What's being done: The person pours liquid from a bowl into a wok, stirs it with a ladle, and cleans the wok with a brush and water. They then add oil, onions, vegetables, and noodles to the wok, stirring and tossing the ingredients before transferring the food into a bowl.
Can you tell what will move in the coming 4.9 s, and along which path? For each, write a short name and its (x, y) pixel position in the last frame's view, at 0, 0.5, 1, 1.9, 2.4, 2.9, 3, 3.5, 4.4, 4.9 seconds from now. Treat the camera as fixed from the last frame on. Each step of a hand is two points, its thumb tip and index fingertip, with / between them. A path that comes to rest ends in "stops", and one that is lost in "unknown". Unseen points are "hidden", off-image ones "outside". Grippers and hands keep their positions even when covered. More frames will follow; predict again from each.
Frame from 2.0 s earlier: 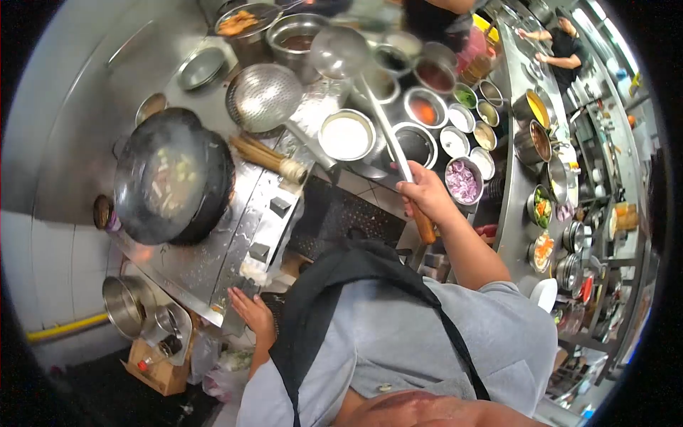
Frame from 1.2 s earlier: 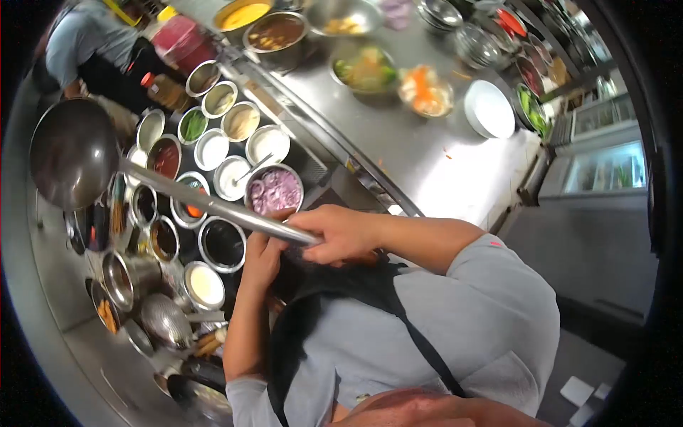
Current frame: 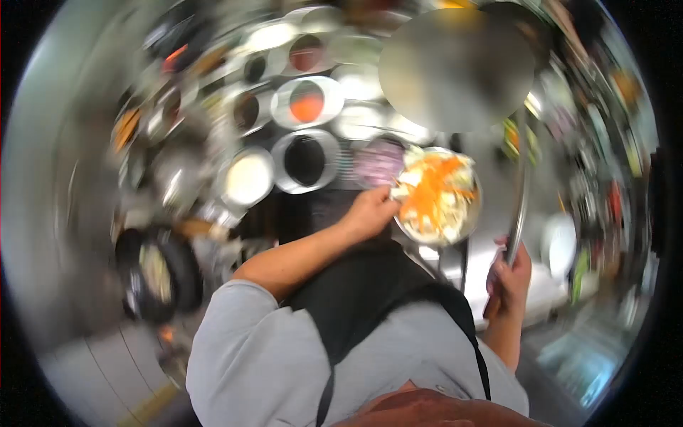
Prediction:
long steel ladle with wooden handle: (522, 149) (163, 232) (160, 240) (270, 154) (484, 179) (212, 173) (179, 202) (150, 237) (150, 258) (141, 236)
small steel ingredient bowl: (437, 196) (127, 298) (107, 302) (305, 234) (512, 217) hidden hidden hidden hidden hidden
left hand: (396, 201)/(397, 198) (143, 306)/(140, 305) (125, 304)/(123, 307) (287, 247)/(290, 240) (467, 235)/(467, 222) (276, 293)/(275, 284) (256, 307)/(254, 301) (230, 319)/(230, 315) (222, 311)/(223, 308) (218, 310)/(220, 307)
right hand: (494, 257)/(496, 241) (210, 275)/(213, 257) (185, 264)/(176, 254) (346, 277)/(337, 250) (477, 300)/(476, 279) (333, 264)/(318, 238) (276, 269)/(268, 245) (201, 261)/(193, 247) (177, 251)/(174, 242) (168, 235)/(166, 224)

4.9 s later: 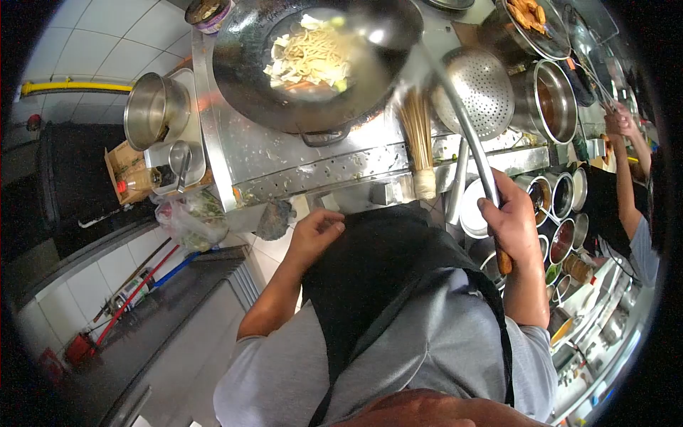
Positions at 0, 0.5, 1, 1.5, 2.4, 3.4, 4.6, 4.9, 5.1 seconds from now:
long steel ladle with wooden handle: (443, 83) (445, 81) (467, 85) (474, 89) (477, 93) (454, 58) (336, 66) (365, 72) (361, 43)
left hand: (340, 226)/(339, 218) (338, 111)/(334, 106) (334, 66)/(331, 66) (340, 65)/(336, 62) (336, 66)/(329, 66) (283, 287)/(278, 285) (333, 293)/(334, 275) (316, 288)/(320, 280) (300, 277)/(307, 269)
right hand: (484, 204)/(484, 172) (479, 206)/(479, 179) (488, 219)/(493, 190) (494, 217)/(496, 189) (495, 217)/(498, 189) (492, 179)/(488, 148) (412, 134)/(399, 98) (456, 155)/(441, 116) (421, 137)/(420, 99)

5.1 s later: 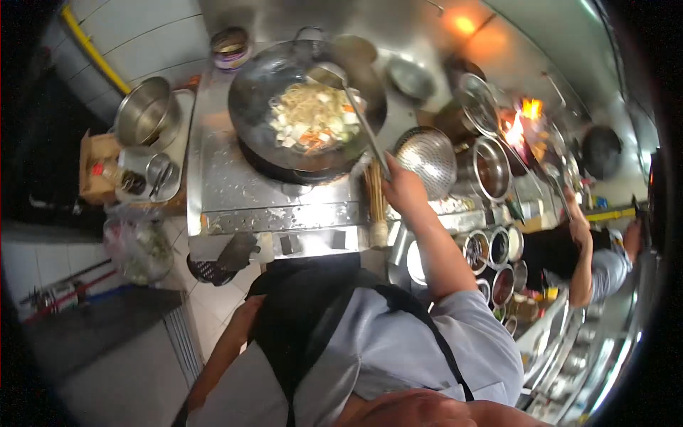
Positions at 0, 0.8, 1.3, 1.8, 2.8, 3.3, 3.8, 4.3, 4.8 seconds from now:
long steel ladle with wooden handle: (355, 109) (409, 187) (502, 295) (505, 296) (508, 297) (473, 222) (367, 123) (344, 143) (361, 148)
left hand: (265, 301)/(270, 296) (246, 283)/(253, 278) (336, 321)/(338, 310) (259, 310)/(259, 306) (262, 316)/(261, 315) (249, 296)/(244, 293) (232, 283)/(232, 280) (312, 211)/(314, 197) (330, 182)/(334, 173)
right hand: (387, 184)/(388, 157) (376, 291)/(385, 276) (470, 324)/(479, 317) (489, 316)/(486, 316) (498, 329)/(494, 320) (476, 293)/(469, 275) (385, 195)/(389, 170) (366, 211)/(369, 185) (367, 206)/(372, 182)

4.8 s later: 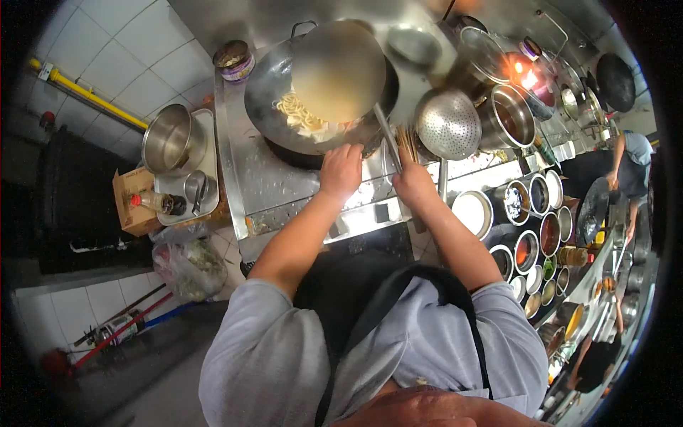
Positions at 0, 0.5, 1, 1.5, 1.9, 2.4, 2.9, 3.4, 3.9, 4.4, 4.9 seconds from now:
long steel ladle with wooden handle: (381, 120) (393, 123) (496, 183) (528, 239) (540, 250) (531, 247) (545, 245) (377, 133) (340, 118) (351, 94) (379, 82)
left hand: (360, 158)/(361, 149) (340, 188)/(342, 175) (340, 236)/(342, 229) (411, 256)/(416, 251) (420, 280)/(423, 274) (395, 280)/(396, 274) (395, 280)/(397, 274) (320, 268)/(319, 262) (253, 255)/(253, 251) (354, 171)/(350, 156) (360, 156)/(358, 155)
right hand: (400, 174)/(399, 150) (411, 179)/(416, 162) (479, 257)/(480, 244) (505, 290)/(518, 278) (529, 297)/(524, 287) (519, 292)/(520, 280) (539, 296)/(533, 282) (411, 179)/(406, 169) (366, 164)/(366, 154) (381, 143)/(376, 116) (429, 135)/(417, 106)

